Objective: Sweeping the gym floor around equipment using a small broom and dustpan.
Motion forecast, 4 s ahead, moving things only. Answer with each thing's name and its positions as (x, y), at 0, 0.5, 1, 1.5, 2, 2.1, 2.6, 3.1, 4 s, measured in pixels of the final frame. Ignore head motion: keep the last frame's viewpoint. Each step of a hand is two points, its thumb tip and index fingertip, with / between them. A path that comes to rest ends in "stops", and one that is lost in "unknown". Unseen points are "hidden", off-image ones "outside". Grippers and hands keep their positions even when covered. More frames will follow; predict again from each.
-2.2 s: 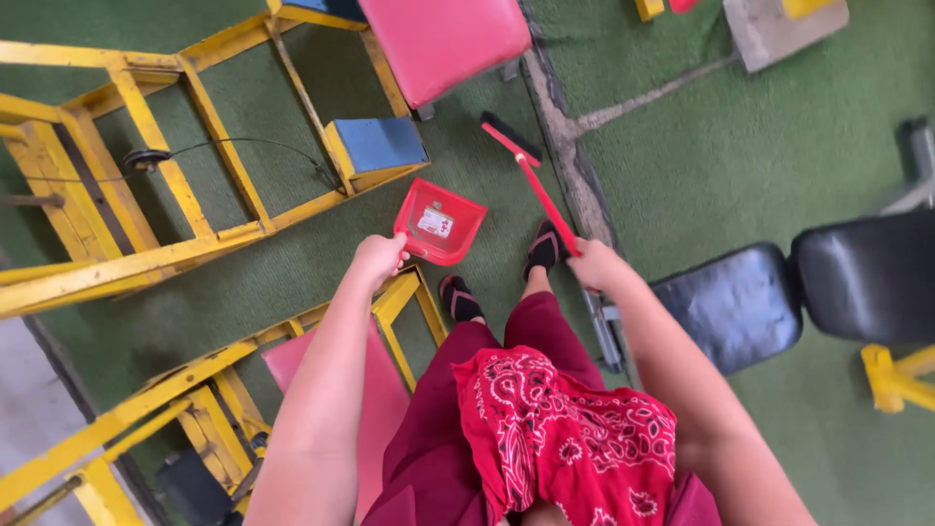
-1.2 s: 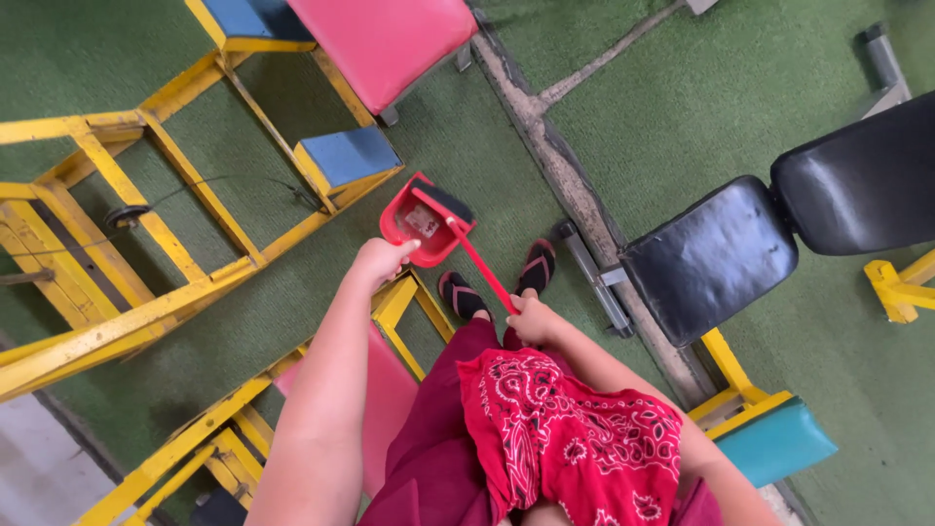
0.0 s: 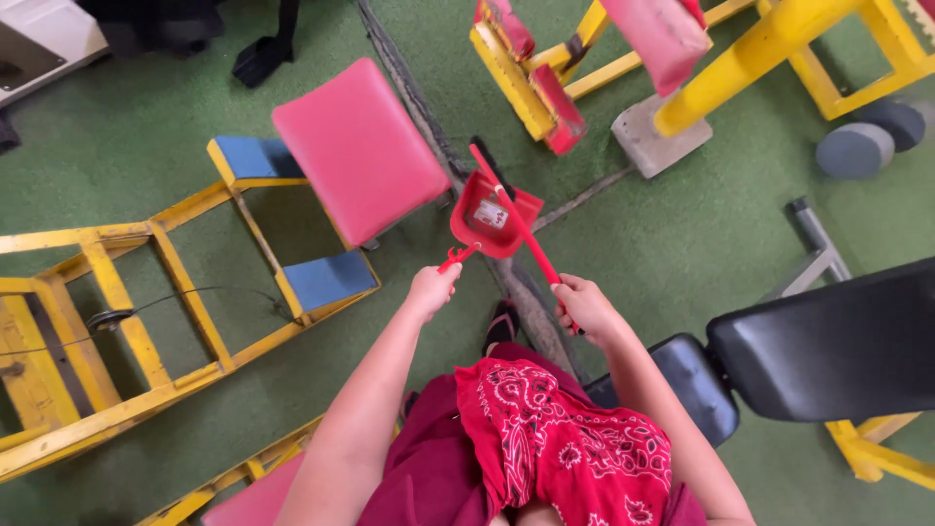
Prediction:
red dustpan: (488, 219) (482, 125) (441, 36) outside outside outside outside outside outside
small red broom: (519, 224) (511, 139) (458, 36) outside outside outside outside outside outside
left hand: (458, 265)/(456, 283) (469, 179)/(471, 199) (421, 81)/(424, 102) (375, 6)/(379, 29) outside outside outside outside outside
right hand: (555, 286)/(547, 285) (554, 205)/(548, 200) (490, 95)/(493, 96) outside outside outside outside outside outside

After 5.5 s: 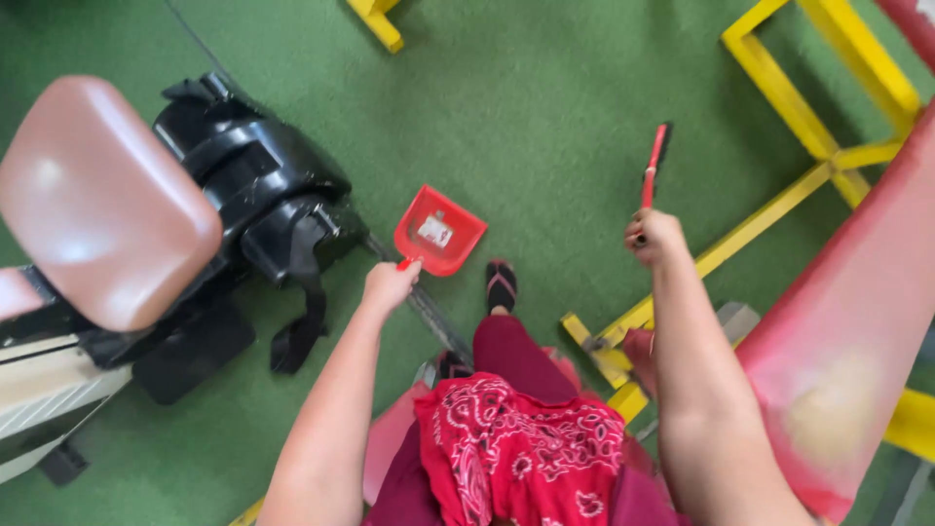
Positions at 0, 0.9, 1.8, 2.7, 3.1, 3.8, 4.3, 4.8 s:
red dustpan: (435, 234) (421, 207) (402, 219) (442, 217) (515, 189) (559, 161) (558, 94) (548, 57)
small red broom: (650, 178) (531, 183) (467, 241) (473, 252) (644, 247) (570, 192) (720, 194) (552, 104)
left hand: (420, 261)/(413, 281) (407, 221)/(401, 239) (393, 235)/(379, 236) (427, 219)/(411, 224) (474, 191)/(456, 200) (534, 164)/(505, 164) (522, 83)/(497, 87) (538, 53)/(518, 50)
right hand: (636, 213)/(639, 212) (582, 258)/(576, 241) (476, 339)/(484, 316) (476, 342)/(480, 320) (634, 294)/(632, 299) (560, 277)/(563, 257) (681, 255)/(676, 254) (507, 169)/(512, 163)

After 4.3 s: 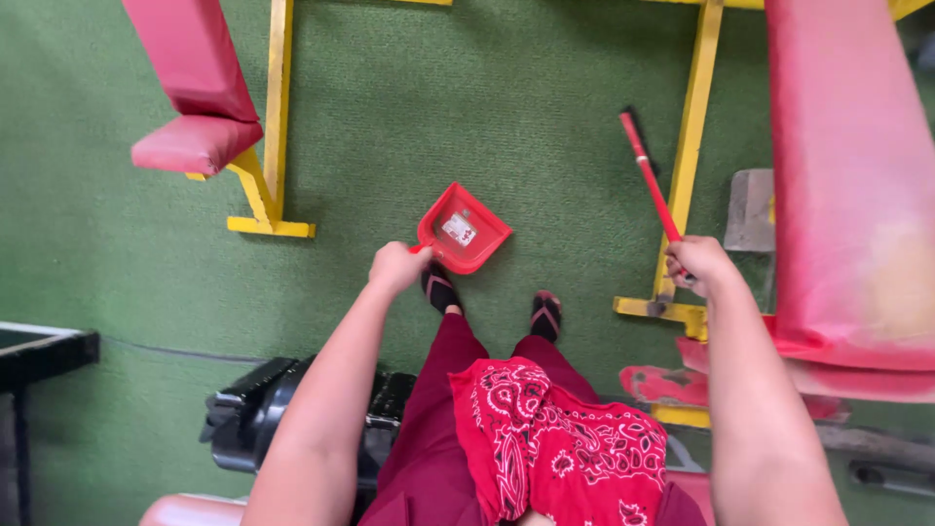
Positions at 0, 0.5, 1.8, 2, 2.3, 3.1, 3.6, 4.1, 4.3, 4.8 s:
red dustpan: (460, 231) (428, 205) (509, 111) (507, 111) (508, 113) (501, 123) (444, 129) (385, 108) (373, 110) (342, 97)
small red broom: (650, 178) (461, 225) (674, 109) (625, 122) (560, 124) (533, 132) (647, 62) (444, 117) (412, 116) outside
left hand: (429, 253)/(413, 267) (419, 214)/(401, 218) (500, 138)/(480, 146) (505, 141)/(481, 147) (506, 138)/(483, 146) (486, 158)/(464, 171) (393, 170)/(387, 190) (372, 144)/(360, 166) (352, 138)/(339, 160) (303, 127)/(306, 149)
right hand: (664, 252)/(660, 252) (475, 310)/(473, 294) (700, 184)/(694, 181) (616, 192)/(617, 188) (628, 186)/(612, 173) (580, 201)/(568, 184) (689, 75)/(695, 79) (454, 198)/(459, 188) (459, 175)/(454, 162) (536, 25)/(543, 23)

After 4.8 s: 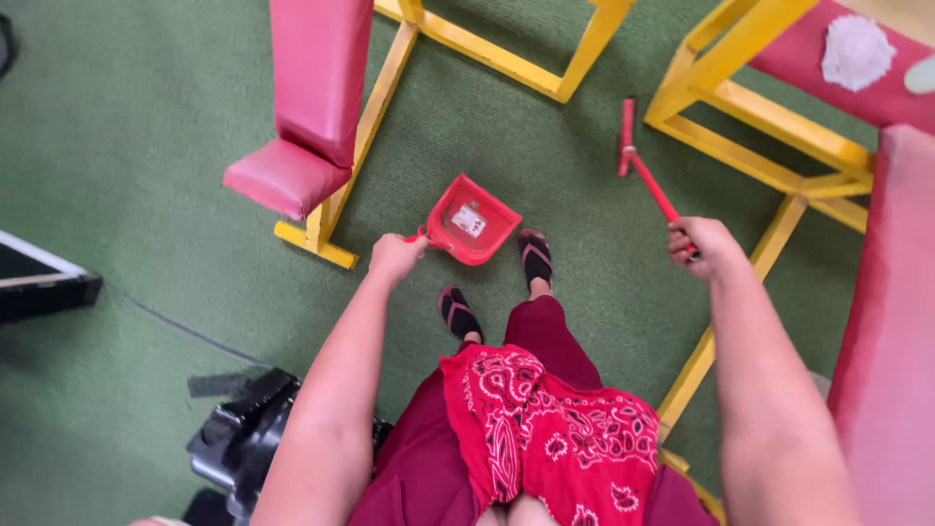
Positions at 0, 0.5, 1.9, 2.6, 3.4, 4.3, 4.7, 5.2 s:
red dustpan: (469, 222) (467, 180) (430, 219) (410, 228) (376, 274) (277, 396) (196, 394) (152, 343)
small red broom: (649, 180) (511, 195) (478, 67) (466, 183) (417, 264) (268, 362) (196, 336) (130, 217)
left hand: (424, 240)/(415, 254) (466, 216)/(446, 234) (409, 285)/(418, 302) (408, 286)/(414, 304) (374, 311)/(385, 333) (256, 429)/(281, 443) (204, 417)/(227, 432) (153, 384)/(182, 396)
right hand: (669, 224)/(677, 226) (549, 260)/(544, 246) (540, 96)/(541, 92) (549, 178)/(536, 181) (467, 315)/(467, 313) (318, 343)/(332, 345) (231, 303)/(243, 303) (159, 187)/(164, 188)

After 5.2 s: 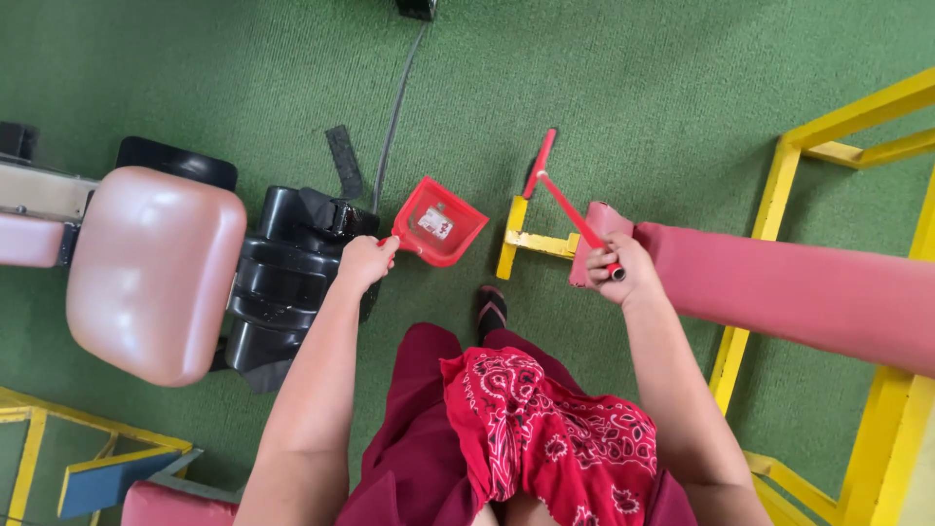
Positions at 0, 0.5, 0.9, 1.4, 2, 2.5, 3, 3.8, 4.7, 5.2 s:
red dustpan: (435, 225) (440, 163) (434, 119) (426, 107) (423, 109) (455, 78) (496, 82) (501, 75) (468, 53) (417, 12)
small red broom: (567, 205) (631, 178) (498, 155) (553, 134) (451, 130) (604, 149) (521, 116) (537, 94) (490, 85) (596, 99)
left hand: (396, 239)/(388, 264) (404, 168)/(387, 183) (415, 123)/(397, 129) (400, 102)/(380, 110) (395, 98)/(376, 106) (418, 79)/(398, 87) (472, 81)/(450, 84) (488, 80)/(465, 85) (442, 44)/(420, 54) outside/(350, 7)
right hand: (605, 236)/(605, 241) (633, 210)/(637, 214) (467, 218)/(467, 214) (528, 210)/(537, 201) (450, 202)/(455, 190) (556, 205)/(563, 204) (526, 189)/(526, 176) (550, 181)/(548, 166) (470, 152)/(472, 140) (569, 141)/(574, 144)

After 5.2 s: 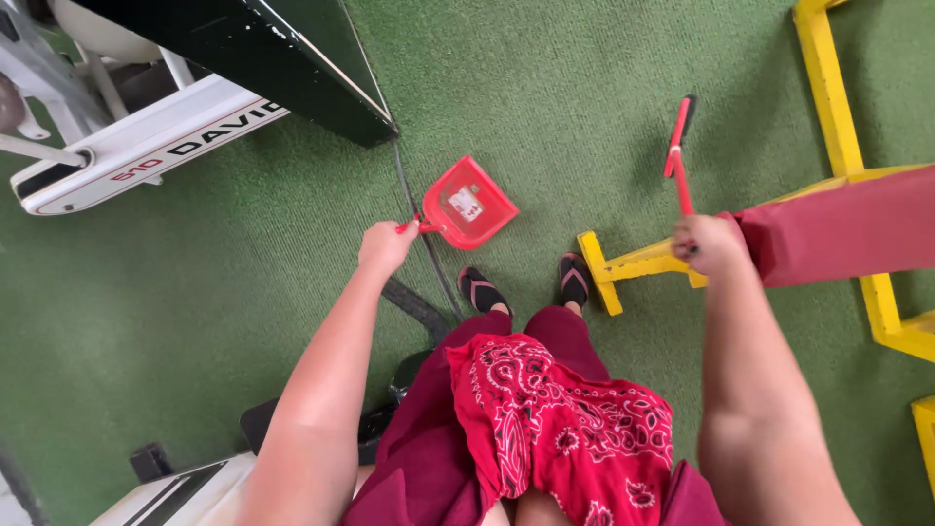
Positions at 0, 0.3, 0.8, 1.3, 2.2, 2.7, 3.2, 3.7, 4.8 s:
red dustpan: (465, 206) (448, 198) (450, 177) (429, 100) (424, 79) (426, 86) (438, 71) (467, 65) (654, 40)
small red broom: (679, 168) (514, 201) (555, 138) outside outside (467, 73) (607, 1) (546, 99) (858, 130)
left hand: (417, 225)/(404, 242) (409, 220)/(394, 235) (387, 189)/(379, 216) (399, 152)/(402, 184) (409, 107)/(404, 136) (420, 123)/(412, 155) (417, 96)/(410, 124) (448, 90)/(427, 110) (602, 57)/(577, 73)
right hand: (676, 221)/(686, 223) (519, 278)/(520, 273) (628, 178)/(624, 175) outside outside (529, 129)/(514, 102) (707, 23)/(683, 21) (531, 186)/(537, 181) (809, 184)/(811, 181)

